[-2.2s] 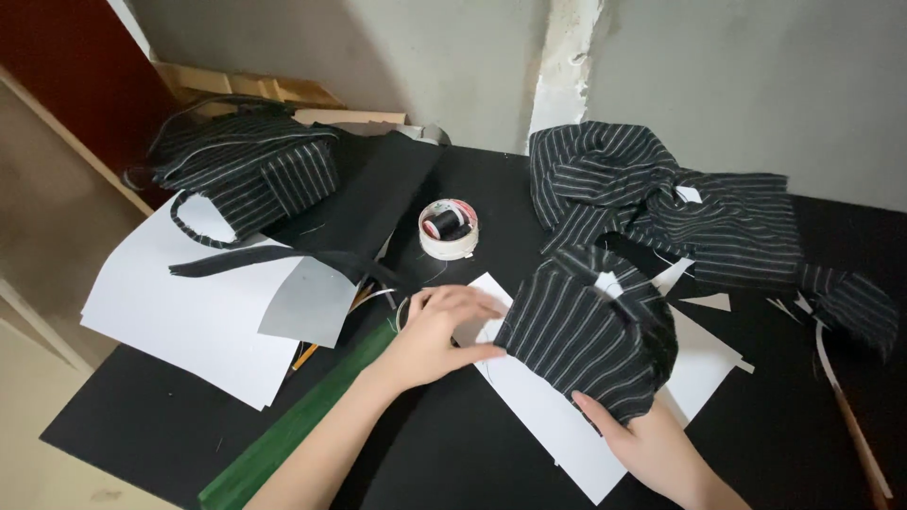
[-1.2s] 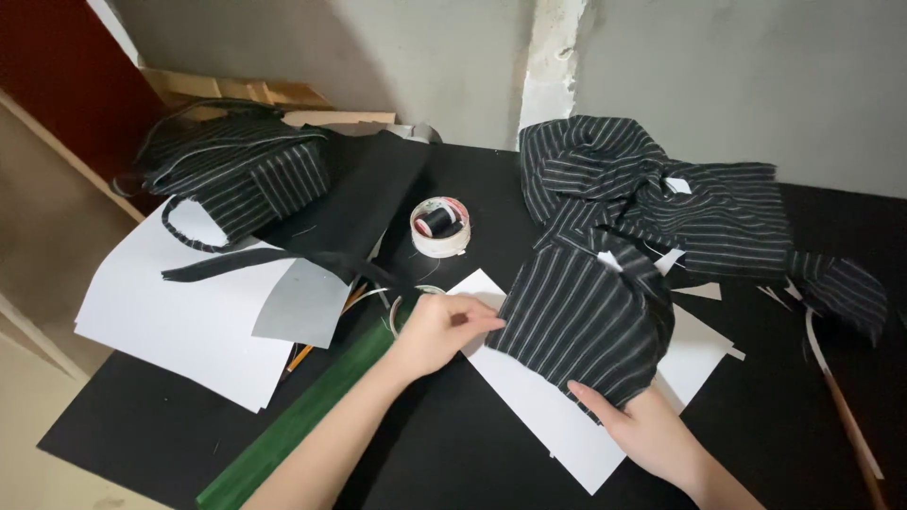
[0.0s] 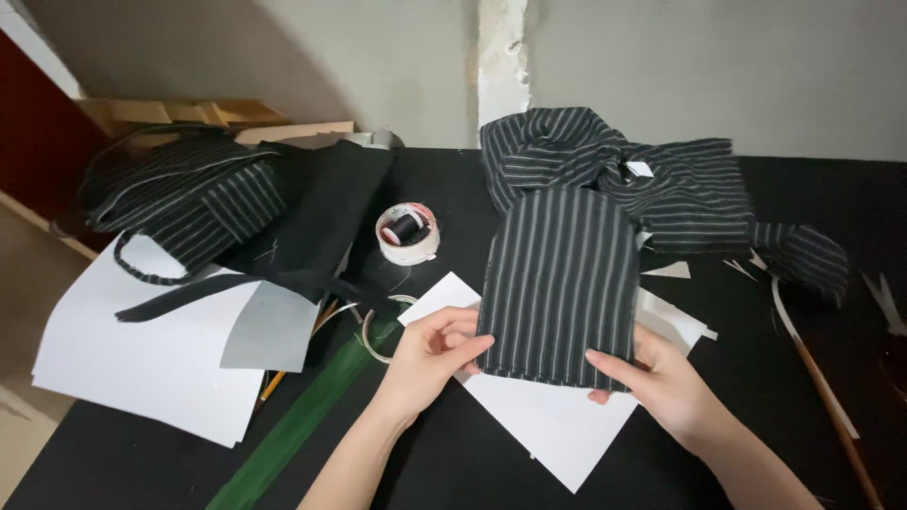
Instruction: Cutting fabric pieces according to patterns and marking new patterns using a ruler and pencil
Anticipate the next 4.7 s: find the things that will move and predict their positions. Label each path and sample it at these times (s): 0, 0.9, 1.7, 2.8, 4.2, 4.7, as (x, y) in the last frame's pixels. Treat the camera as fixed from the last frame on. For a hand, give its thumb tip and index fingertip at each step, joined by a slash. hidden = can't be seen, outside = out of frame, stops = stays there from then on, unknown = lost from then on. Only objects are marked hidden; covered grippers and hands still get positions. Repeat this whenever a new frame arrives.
arch-shaped pinstriped fabric piece: (560, 290) (580, 298) (591, 295) (547, 336) (545, 345) (545, 345)
white paper sheet with curved cutout: (567, 418) (567, 418) (610, 401) (663, 364) (654, 361) (654, 361)
left hand: (490, 341)/(493, 320) (511, 371)/(506, 358) (458, 340)/(455, 327) (476, 352)/(460, 351) (476, 371)/(475, 347) (478, 368)/(476, 346)
right hand: (592, 357)/(592, 367) (631, 324)/(641, 281) (637, 309)/(625, 306) (592, 387)/(589, 370) (579, 413)/(596, 353) (579, 414)/(606, 355)

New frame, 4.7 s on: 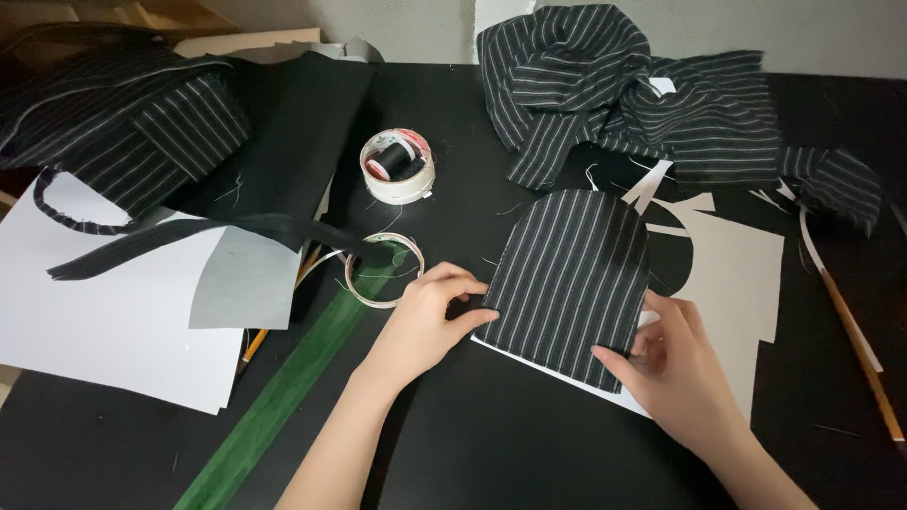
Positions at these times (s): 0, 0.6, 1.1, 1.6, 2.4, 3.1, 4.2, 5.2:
orange pencil: (855, 340) (855, 340) (855, 340) (855, 340) (855, 340) (853, 278) (755, 387) (747, 398)
left hand: (495, 318)/(490, 294) (493, 316)/(493, 297) (490, 338)/(494, 299) (487, 330)/(491, 295) (537, 348)/(528, 346) (618, 380)/(553, 343) (620, 375)/(563, 348) (621, 377)/(565, 347)
right hand: (604, 362)/(634, 298) (605, 354)/(636, 308) (609, 355)/(631, 307) (605, 358)/(627, 316) (603, 360)/(648, 301) (864, 296)/(854, 252) (646, 372)/(687, 392) (636, 376)/(674, 398)

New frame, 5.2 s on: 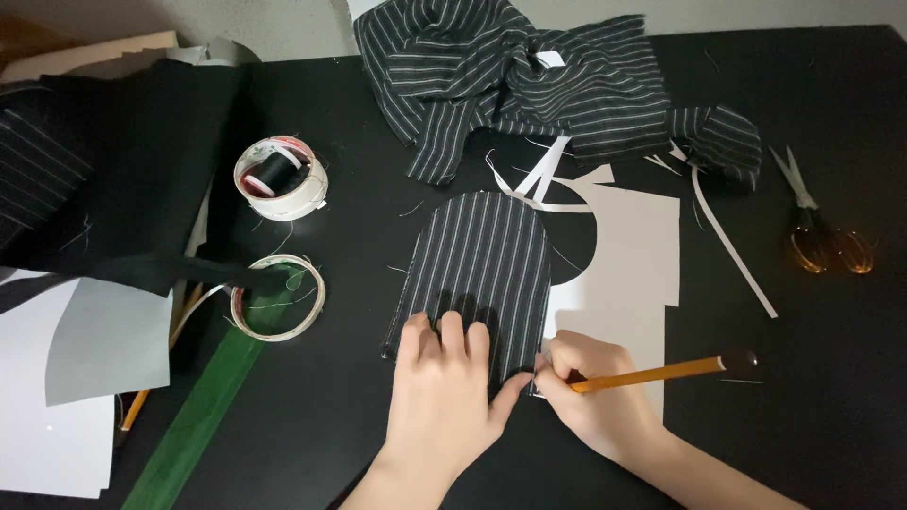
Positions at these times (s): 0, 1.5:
white paper sheet with curved cutout: (609, 303) (607, 332)
left hand: (529, 375)/(470, 355) (445, 316)/(390, 264)
right hand: (545, 371)/(579, 389) (586, 378)/(582, 319)

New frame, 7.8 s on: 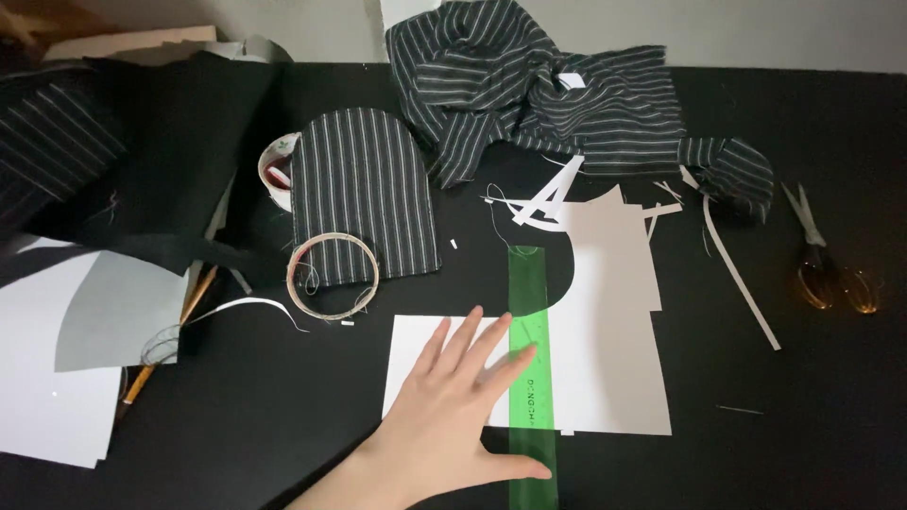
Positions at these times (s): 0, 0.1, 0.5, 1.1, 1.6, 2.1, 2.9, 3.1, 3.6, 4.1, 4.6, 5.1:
orange pencil: hidden hidden (636, 447) (638, 448) (637, 449) (639, 445) (639, 447) (640, 447) (639, 447) (639, 447) (697, 433) (663, 413)
green transparent ruler: (531, 382) (528, 384) (519, 377) (517, 373) (512, 363) (514, 381) (517, 403) stops
left hand: (550, 477)/(532, 349) (547, 477)/(528, 351) (535, 471)/(520, 347) (534, 459)/(517, 338) (530, 441)/(507, 327) (536, 485)/(500, 333) (534, 491)/(520, 356) stops

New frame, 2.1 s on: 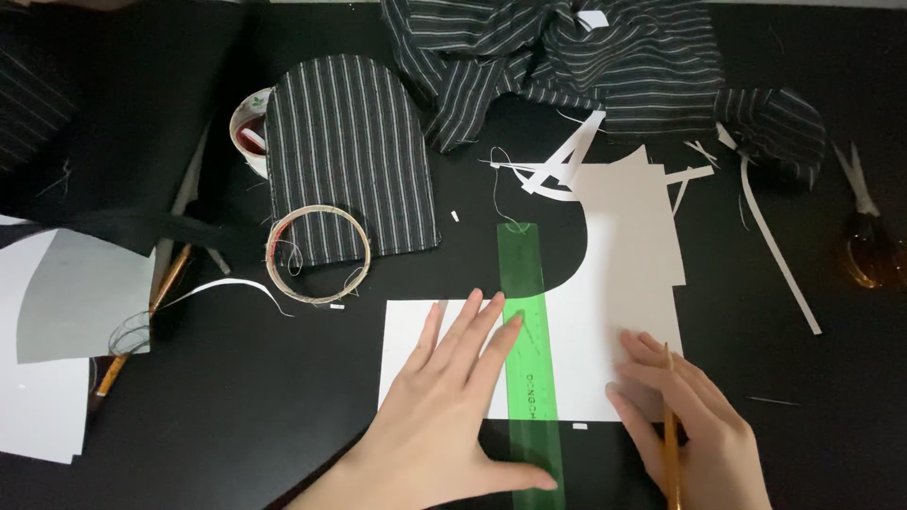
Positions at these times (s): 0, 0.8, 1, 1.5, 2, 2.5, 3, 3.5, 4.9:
orange pencil: (672, 449) (672, 452) (673, 452) (672, 452) (671, 452) (742, 440) (706, 419) stops
green transparent ruler: (530, 377) (534, 403) stops
left hand: (554, 492)/(515, 322) (554, 503)/(538, 350) (554, 505)/(540, 353) (554, 503)/(538, 352) stops
right hand: (612, 396)/(618, 377) (611, 399)/(619, 379) (612, 399)/(618, 378) (611, 399)/(618, 378) (610, 399)/(617, 378) (625, 377)/(632, 385) (604, 365)/(630, 419) (597, 365)/(620, 421) (600, 379)/(630, 434)

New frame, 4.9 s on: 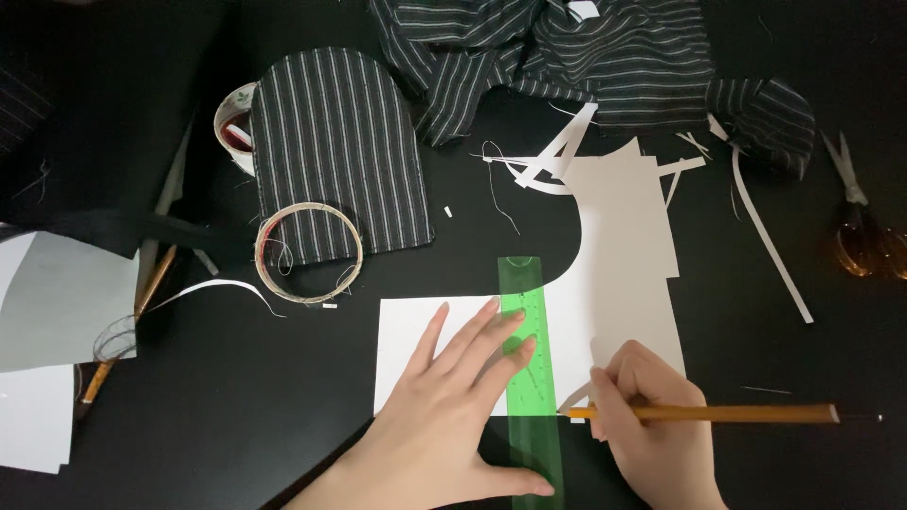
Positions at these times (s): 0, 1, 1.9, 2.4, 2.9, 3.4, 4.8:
right hand: (600, 374)/(631, 428) (600, 360)/(623, 410) (599, 372)/(630, 424) (600, 365)/(622, 420) stops

